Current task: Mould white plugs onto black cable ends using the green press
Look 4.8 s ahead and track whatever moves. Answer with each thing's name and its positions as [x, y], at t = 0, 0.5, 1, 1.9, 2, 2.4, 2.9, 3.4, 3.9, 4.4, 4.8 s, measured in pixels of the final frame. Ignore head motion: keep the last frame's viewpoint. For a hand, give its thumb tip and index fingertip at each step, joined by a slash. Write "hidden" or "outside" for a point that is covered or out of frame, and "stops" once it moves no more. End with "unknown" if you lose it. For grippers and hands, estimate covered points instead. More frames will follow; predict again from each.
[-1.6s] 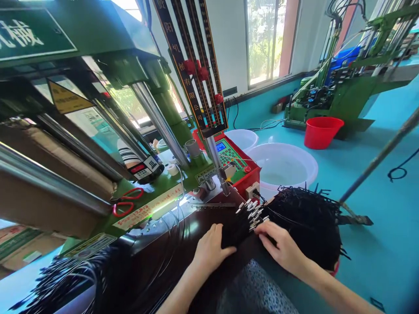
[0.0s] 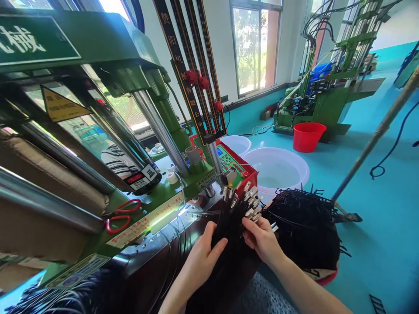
large bundle of black cables with silver-white connectors: [230, 227] [232, 226] [233, 224] [240, 228] [242, 230] [242, 231] [238, 228] stops
left hand: [223, 238]/[222, 229] [227, 235]/[226, 229] [231, 234]/[232, 225] [235, 238]/[233, 231] [237, 241]/[233, 233] [241, 244]/[233, 233] [236, 241]/[232, 234] [234, 240]/[233, 234] [235, 238]/[231, 234] [250, 266]/[234, 234] [237, 244]/[232, 231]
right hand: [244, 216]/[248, 225] [252, 205]/[253, 212] [247, 229]/[245, 232] [259, 215]/[258, 217] [262, 216]/[259, 218] [258, 236]/[259, 238] [253, 232]/[256, 232] [254, 230]/[257, 230] [253, 222]/[255, 224] [274, 228]/[274, 234] [256, 250]/[259, 250]

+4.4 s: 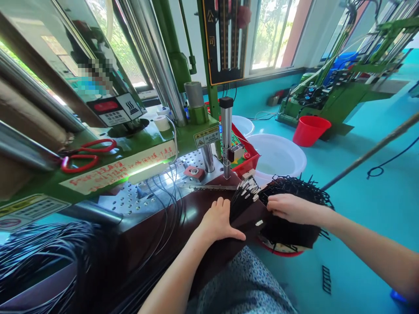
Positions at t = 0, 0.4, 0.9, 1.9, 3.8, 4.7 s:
large bundle of black cables with silver-white connectors: [237, 205] [236, 204] [242, 205] [224, 234] [237, 219] [237, 219]
small set of black cables with moulded plugs: [170, 218] [170, 218] [170, 218] [170, 218] [169, 204] [172, 205]
left hand: [244, 238]/[231, 209] [233, 218]/[230, 206] [235, 215]/[236, 198] [151, 304]/[154, 271] [169, 195]/[170, 191] [172, 200]/[167, 195]
right hand: [273, 209]/[271, 214] [252, 225]/[255, 226] [253, 208]/[254, 210] [233, 227]/[226, 210] [139, 179]/[143, 183] [296, 208]/[295, 218]

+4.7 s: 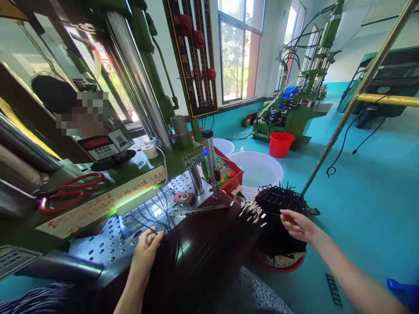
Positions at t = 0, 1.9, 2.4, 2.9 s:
large bundle of black cables with moulded plugs: [43, 298] [43, 298] [43, 298] outside
small set of black cables with moulded plugs: [164, 237] [138, 311] hidden hidden
slotted metal fixture bar: hidden [157, 211] [134, 239] [95, 289]
left hand: [164, 231]/[157, 227] outside unknown
right hand: [281, 213]/[282, 221] [177, 191]/[176, 194] unknown

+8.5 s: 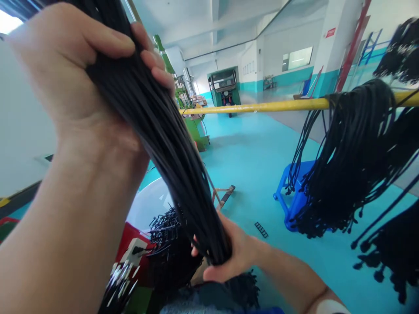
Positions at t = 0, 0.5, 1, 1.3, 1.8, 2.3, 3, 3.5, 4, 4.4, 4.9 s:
large bundle of black cables with silver-white connectors: [115, 295] [115, 295] [115, 295] [115, 295] [115, 295] [115, 295] [115, 295] outside outside outside outside
large bundle of black cables with moulded plugs: [172, 148] [217, 140] [260, 140] [257, 147] [253, 153] [276, 163] [251, 164] hidden hidden hidden hidden
right hand: [211, 284]/[197, 220] [204, 103]/[207, 91] [258, 84]/[263, 79] [260, 99]/[276, 102] [244, 157]/[241, 158] [268, 127]/[267, 128] [202, 207]/[195, 201] outside outside outside outside

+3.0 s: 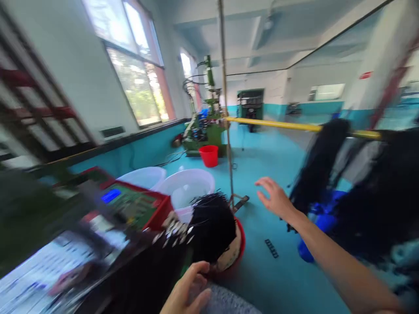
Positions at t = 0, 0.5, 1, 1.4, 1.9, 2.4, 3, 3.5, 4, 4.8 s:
large bundle of black cables with silver-white connectors: [154, 257] [164, 276] [161, 290] [147, 290] [138, 276] [156, 268] stops
small bunch of black cables with silver-white connectors: hidden hidden hidden hidden hidden [129, 298] [132, 242] [142, 235] [136, 285] outside
right hand: [263, 192]/[258, 186] [130, 285]/[125, 288] [131, 272]/[136, 277] [150, 281]/[144, 291] outside [107, 305]/outside [137, 228]/[140, 225] [147, 209]/[149, 207] [119, 289]/[97, 305] outside

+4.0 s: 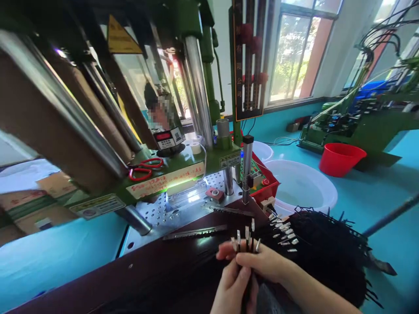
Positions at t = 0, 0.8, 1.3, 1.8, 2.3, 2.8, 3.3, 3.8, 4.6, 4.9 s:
slotted metal fixture bar: [195, 233] [186, 235] [207, 235] [224, 235] [219, 236] [222, 236] [217, 239] [218, 239] [216, 238] [214, 242]
small bunch of black cables with silver-white connectors: [245, 255] [203, 260] [192, 264] [222, 264] [221, 266] [216, 261] [215, 263] [217, 262] [216, 262] [213, 263]
left hand: [247, 261]/[252, 265] [209, 251]/[210, 259] [195, 254]/[202, 259] [232, 259]/[230, 264] [231, 260]/[230, 266] [228, 254]/[224, 262] [217, 250]/[219, 260] [220, 251]/[219, 259] unknown
right hand: [240, 251]/[225, 242] [215, 232]/[205, 223] [230, 249]/[223, 248] [235, 244]/[230, 236] [231, 254]/[226, 239] [234, 249]/[230, 238] [231, 255]/[226, 242] [233, 253]/[227, 243] [232, 254]/[227, 244] [230, 261]/[225, 246]

